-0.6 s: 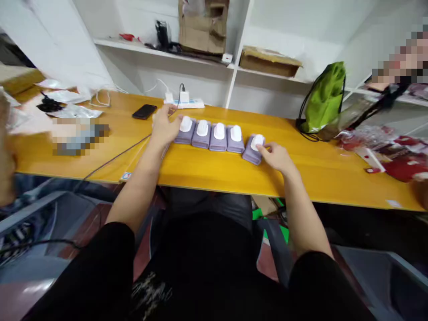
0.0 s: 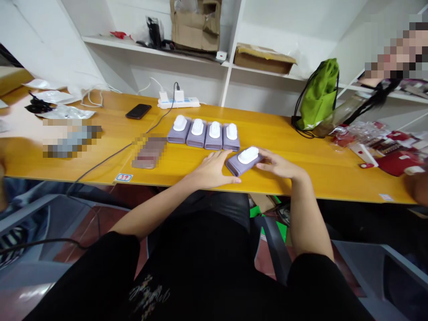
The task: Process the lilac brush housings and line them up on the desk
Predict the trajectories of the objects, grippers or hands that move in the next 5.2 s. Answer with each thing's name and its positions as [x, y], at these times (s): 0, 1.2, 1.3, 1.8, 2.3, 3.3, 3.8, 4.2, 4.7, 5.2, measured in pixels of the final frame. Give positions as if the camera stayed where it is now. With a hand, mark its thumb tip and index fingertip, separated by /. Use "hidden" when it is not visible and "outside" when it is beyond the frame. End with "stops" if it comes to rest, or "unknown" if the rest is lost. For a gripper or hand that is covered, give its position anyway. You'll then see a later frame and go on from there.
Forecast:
lilac brush housing: [243, 162] [208, 165] [208, 166] [207, 165] [207, 165] [207, 164] [207, 164] [207, 159] [213, 156] [214, 155]
clear plastic cap: [259, 155] [240, 162] [244, 158] [259, 141] [255, 139] stops
small white roller insert: hidden [226, 165] [226, 165] [226, 165] [226, 165] [226, 164] [226, 165] [228, 158] [232, 159] [233, 159]
white oval brush head: [248, 155] [208, 158] [208, 159] [207, 159] [207, 159] [208, 158] [207, 158] [207, 157] [212, 166] [210, 165]
left hand: [240, 181]/[235, 151] [206, 176]/[207, 154] [206, 176]/[206, 152] [207, 175]/[205, 148] [206, 175]/[203, 143] [206, 175]/[204, 143] [206, 178]/[204, 143] [206, 172]/[205, 143] [220, 163]/[223, 142] [227, 161]/[234, 157]
right hand: [254, 165]/[247, 151] [236, 172]/[233, 151] [239, 169]/[238, 146] [253, 147]/[254, 133] [250, 146]/[257, 126] [248, 138]/[251, 136] [225, 177]/[222, 157] [223, 162]/[223, 162] [223, 166]/[229, 160] [222, 161]/[229, 160]

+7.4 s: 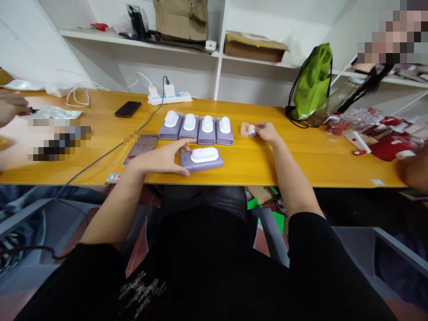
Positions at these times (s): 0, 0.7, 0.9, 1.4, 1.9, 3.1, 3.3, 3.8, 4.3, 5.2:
left hand: [190, 174]/[196, 140] [191, 166]/[196, 138] [197, 170]/[199, 137] [204, 169]/[200, 152] [205, 169]/[201, 152] [202, 168]/[202, 149] [203, 165]/[201, 148] [202, 155]/[200, 151] [203, 171]/[199, 153] [203, 172]/[201, 149]
right hand: [253, 129]/[253, 126] [258, 125]/[258, 122] [238, 138]/[237, 134] [194, 158]/[191, 154] [196, 158]/[193, 156] [204, 154]/[198, 147] [204, 152]/[198, 147] [205, 146]/[201, 146] [194, 161]/[192, 157] [199, 159]/[198, 153]

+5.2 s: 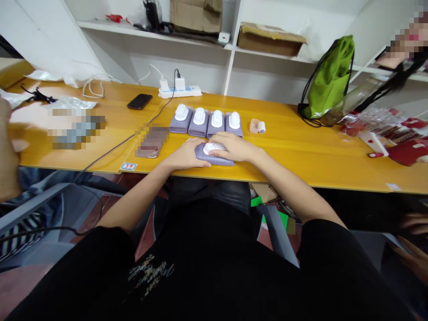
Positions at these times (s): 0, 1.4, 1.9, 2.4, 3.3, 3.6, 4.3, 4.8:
lilac brush housing: [215, 156] [217, 156] [214, 155] [216, 157] [214, 158] [214, 160] [213, 165] [212, 164]
white oval brush head: [215, 148] [216, 150] [214, 150] [214, 153] [214, 155] [215, 156] stops
left hand: [211, 167]/[209, 144] [216, 167]/[215, 145] [212, 167]/[210, 132] [210, 164]/[215, 134] [211, 172]/[216, 128] [207, 173]/[216, 132] [206, 174]/[220, 136] [203, 174]/[217, 137]
right hand: [208, 153]/[207, 148] [208, 147]/[214, 149] [207, 160]/[199, 152] [207, 160]/[203, 157] [210, 171]/[200, 155] [225, 170]/[199, 157] [228, 167]/[205, 160] [218, 167]/[203, 157]

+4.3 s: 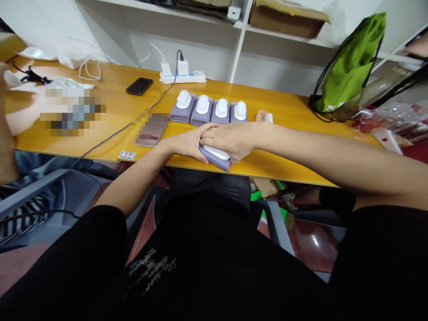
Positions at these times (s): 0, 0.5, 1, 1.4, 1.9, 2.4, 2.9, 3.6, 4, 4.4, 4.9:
lilac brush housing: [215, 157] [215, 156] [213, 144] [217, 139] [217, 140] [215, 140] [218, 146] [220, 144] [222, 145] [228, 148] [221, 149]
white oval brush head: [217, 152] [217, 151] [213, 132] [210, 129] [211, 126] [213, 131] [219, 139] [219, 138] [222, 140] [225, 140] [219, 147]
left hand: [208, 166]/[225, 127] [205, 167]/[221, 127] [203, 155]/[216, 122] [204, 153]/[217, 131] [203, 155]/[219, 128] [214, 155]/[214, 128] [216, 159]/[214, 134] [220, 156]/[214, 135] [223, 159]/[217, 127] [218, 167]/[212, 114] [216, 162]/[223, 119]
right hand: [231, 160]/[208, 152] [221, 159]/[205, 149] [226, 146]/[211, 128] [218, 134]/[216, 123] [213, 119]/[216, 121] [224, 129]/[223, 126] [228, 147]/[231, 143] [228, 141]/[231, 142] [221, 132]/[227, 140] [224, 136]/[212, 130] [209, 162]/[205, 152]

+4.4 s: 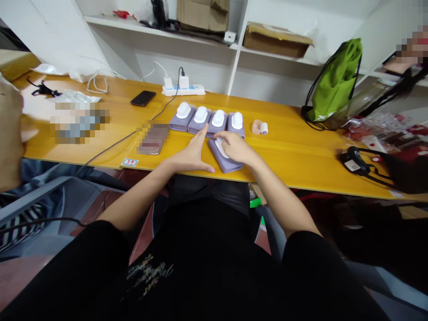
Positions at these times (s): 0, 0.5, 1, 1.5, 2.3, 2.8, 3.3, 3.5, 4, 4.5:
lilac brush housing: [225, 155] [218, 156] [218, 155] [219, 156] [220, 156] [215, 154] [217, 157] [215, 157] [214, 156] [213, 154]
white oval brush head: [223, 148] [216, 154] [217, 153] [219, 149] [219, 149] [276, 130] [273, 130] stops
left hand: [216, 173]/[210, 124] [214, 169]/[220, 128] [214, 168]/[219, 137] [214, 168]/[218, 133] [216, 170]/[218, 136] [209, 164]/[218, 139] [218, 172]/[228, 154] [217, 180]/[225, 161] [207, 172]/[214, 156] [201, 165]/[204, 139]
right hand: [222, 144]/[210, 139] [207, 168]/[204, 159] [206, 164]/[207, 159] [217, 157]/[217, 150] [219, 152]/[218, 151] [273, 125]/[277, 133] [273, 123]/[275, 132] [275, 125]/[274, 131] [229, 158]/[227, 140] [226, 168]/[222, 145]

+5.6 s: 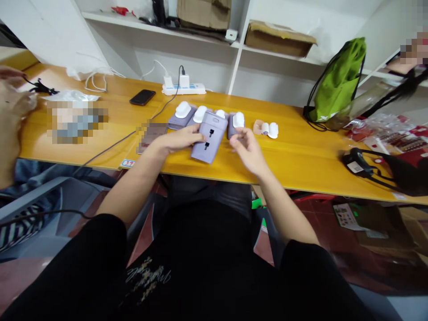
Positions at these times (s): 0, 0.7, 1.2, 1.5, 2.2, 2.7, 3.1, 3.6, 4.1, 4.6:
lilac brush housing: [209, 138] [216, 149] [216, 151] [217, 150] [217, 148] [218, 150] [219, 151] [219, 152] [223, 154] [230, 156]
left hand: [211, 142]/[213, 134] [210, 152]/[222, 146] [210, 156]/[220, 149] [210, 156]/[221, 149] [212, 152]/[224, 143] [213, 156]/[223, 144] [212, 157]/[224, 145] [215, 159]/[226, 145] [209, 165]/[218, 138] [216, 168]/[221, 136]
right hand: [227, 140]/[229, 130] [229, 159]/[234, 152] [229, 160]/[232, 153] [229, 161]/[231, 153] [230, 157]/[227, 142] [231, 159]/[228, 144] [230, 161]/[227, 145] [227, 162]/[225, 144] [237, 158]/[233, 150] [233, 170]/[228, 144]

